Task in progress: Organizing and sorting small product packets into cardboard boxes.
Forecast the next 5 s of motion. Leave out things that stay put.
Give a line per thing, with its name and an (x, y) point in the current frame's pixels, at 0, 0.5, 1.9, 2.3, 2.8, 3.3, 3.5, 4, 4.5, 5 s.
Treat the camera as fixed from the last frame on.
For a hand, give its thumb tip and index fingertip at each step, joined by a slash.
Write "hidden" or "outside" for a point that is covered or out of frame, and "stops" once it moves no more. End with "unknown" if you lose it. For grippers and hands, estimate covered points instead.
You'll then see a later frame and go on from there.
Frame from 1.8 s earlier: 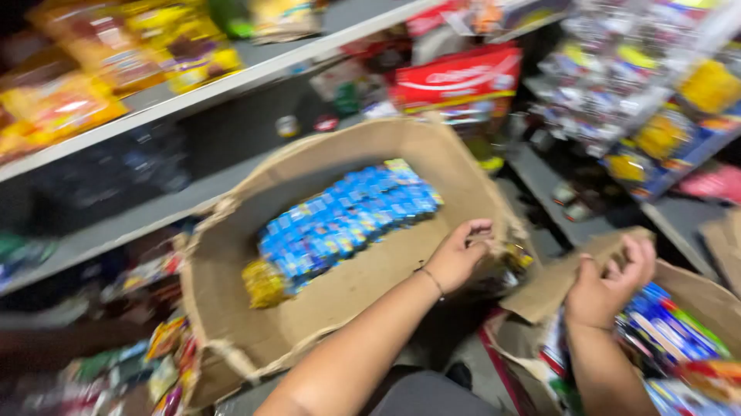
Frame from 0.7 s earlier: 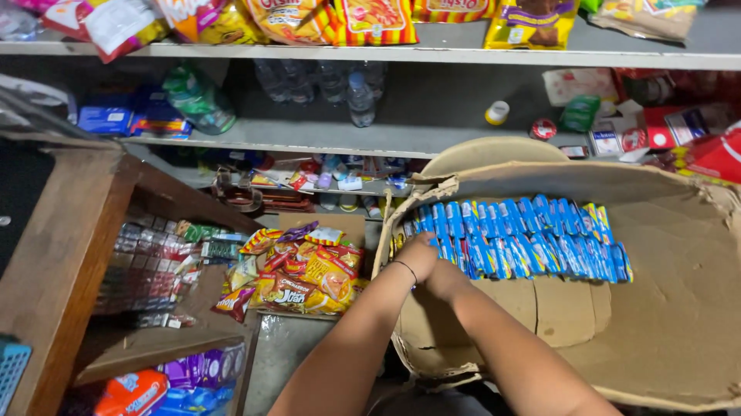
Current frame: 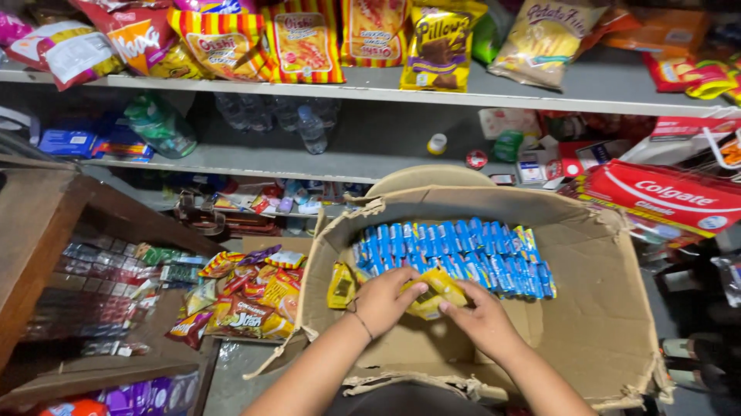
yellow Energen sachet bundle: (433, 294) (441, 277) (454, 256) (462, 255) (438, 280) (510, 332) (571, 383) outside outside outside
left hand: (424, 287)/(418, 281) (394, 249)/(432, 253) (424, 284)/(416, 238) (404, 248)/(420, 247) (433, 284)/(428, 246) (527, 324)/(528, 301) (602, 388)/(599, 351) outside outside outside
right hand: (444, 306)/(449, 282) (470, 296)/(459, 278) (462, 254)/(461, 238) (481, 252)/(475, 233) (450, 285)/(463, 254) (524, 343)/(535, 322) (596, 406)/(614, 386) outside outside outside

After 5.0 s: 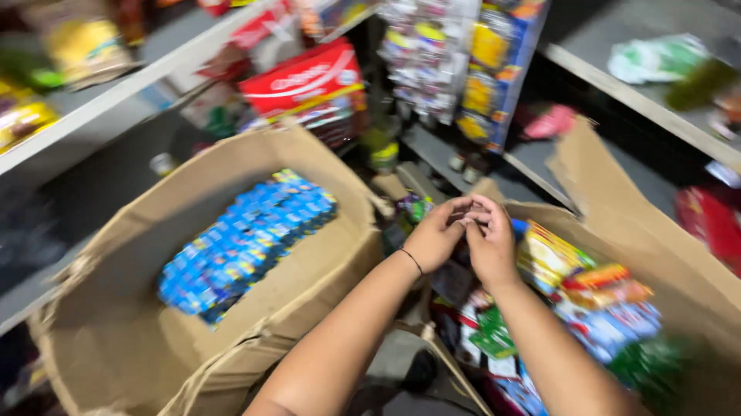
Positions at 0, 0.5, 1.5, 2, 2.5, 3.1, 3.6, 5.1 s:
short strip of blue milk sachets: (208, 300) (208, 300) (211, 336) (188, 269) (211, 291) (227, 265) (286, 285) (559, 321)
left hand: (466, 222)/(473, 201) (249, 280)/(253, 270) (191, 328)/(193, 318) (192, 327)/(193, 307) (142, 288)/(197, 273) (191, 307)/(231, 306) (260, 292)/(255, 244) (527, 305)/(520, 271)
right hand: (465, 222)/(474, 199) (272, 286)/(265, 268) (214, 343)/(213, 330) (168, 254)/(162, 257) (217, 280)/(220, 273) (207, 277)/(217, 251) (275, 294)/(305, 244) (548, 301)/(584, 291)

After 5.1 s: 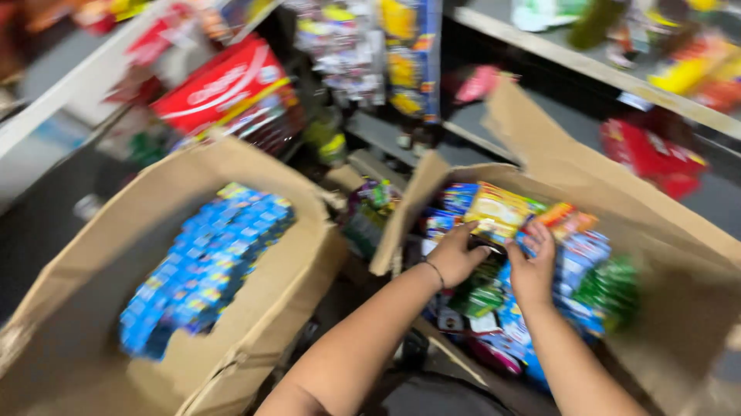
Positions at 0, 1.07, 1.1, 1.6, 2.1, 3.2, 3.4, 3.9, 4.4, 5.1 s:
blue and red Nestea packets: hidden (213, 339) (215, 339) (215, 344) (201, 328) (223, 316) (234, 308) (397, 256) (492, 295) hidden
left hand: (487, 250)/(475, 221) (199, 357)/(194, 351) (201, 357)/(196, 352) (200, 358)/(193, 347) (194, 365)/(189, 339) (189, 302)/(184, 299) (209, 282)/(200, 282) (372, 243)/(364, 225) (487, 280)/(482, 274) (402, 256)/(405, 244)
right hand: (506, 242)/(535, 224) (225, 347)/(233, 335) (229, 346)/(236, 334) (229, 339)/(236, 330) (212, 323)/(217, 317) (240, 281)/(243, 280) (236, 281)/(223, 283) (399, 268)/(405, 231) (493, 306)/(515, 277) (419, 255)/(425, 227)

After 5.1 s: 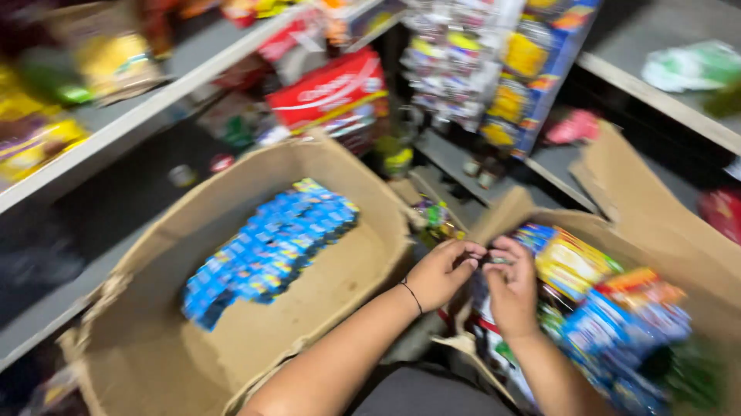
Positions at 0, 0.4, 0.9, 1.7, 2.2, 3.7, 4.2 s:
long strip of blue milk sachets: (276, 272) (276, 272) (279, 274) (247, 279) (250, 275) (265, 225) (254, 283)
left hand: (474, 263)/(480, 252) (288, 281)/(297, 269) (268, 301)/(273, 295) (278, 312)/(274, 291) (258, 270)/(267, 258) (278, 287)/(289, 287) (238, 268)/(259, 247)
right hand: (488, 268)/(503, 241) (335, 277)/(325, 266) (314, 312)/(308, 308) (266, 248)/(267, 238) (273, 261)/(286, 239) (266, 218)/(255, 209) (271, 269)/(266, 248)

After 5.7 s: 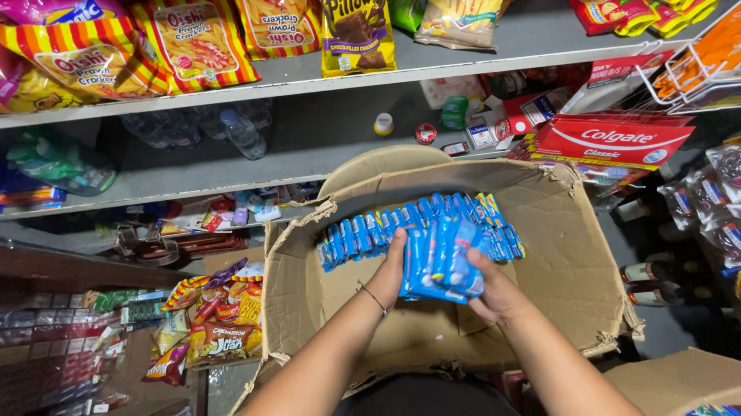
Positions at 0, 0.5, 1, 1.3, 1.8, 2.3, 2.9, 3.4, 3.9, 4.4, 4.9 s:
long strip of blue milk sachets: (442, 261) (507, 218) (477, 258) (520, 279) (722, 407) outside outside outside hidden hidden hidden
long strip of blue milk sachets: (505, 244) (505, 244) (505, 244) (505, 244) (505, 244) (505, 244) (505, 244) (505, 244) (505, 244) (505, 244) (469, 214)
left hand: (396, 228)/(422, 227) (422, 274)/(428, 274) (424, 226)/(456, 227) (468, 242)/(504, 250) (657, 332)/(651, 323) outside outside (704, 366)/(703, 358) (519, 245)/(525, 235) (427, 268)/(429, 267) (414, 257)/(412, 237)
right hand: (471, 254)/(442, 237) (584, 200)/(524, 183) (510, 267)/(487, 228) (539, 290)/(575, 248) outside outside outside (698, 387)/(720, 376) (513, 249)/(509, 241) (437, 264)/(432, 253) (449, 261)/(446, 257)

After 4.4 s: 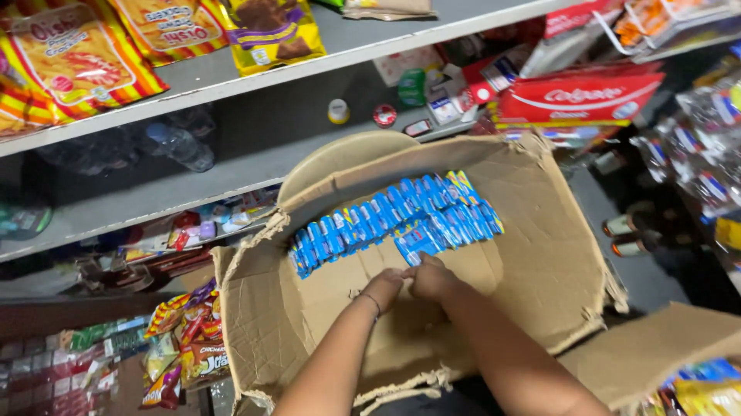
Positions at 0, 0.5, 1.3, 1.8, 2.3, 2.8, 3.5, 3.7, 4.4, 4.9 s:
long strip of blue milk sachets: (449, 231) (437, 242) (444, 239) (414, 282) (445, 258) (420, 280) (453, 256) (449, 259) (416, 291) (480, 242)
left hand: (401, 283)/(404, 282) (385, 279)/(380, 256) (409, 260)/(413, 253) (382, 259)/(413, 254) (416, 309)/(422, 289) (379, 258)/(401, 261) (417, 313)/(428, 290) (411, 286)/(414, 272) (378, 251)/(383, 218) (386, 262)/(399, 259)
right hand: (410, 287)/(403, 273) (423, 279)/(419, 275) (465, 238)/(451, 231) (427, 265)/(429, 253) (462, 249)/(450, 235) (432, 270)/(426, 258) (472, 245)/(447, 238) (475, 252)/(448, 237) (433, 290)/(419, 259) (560, 243)/(488, 202)

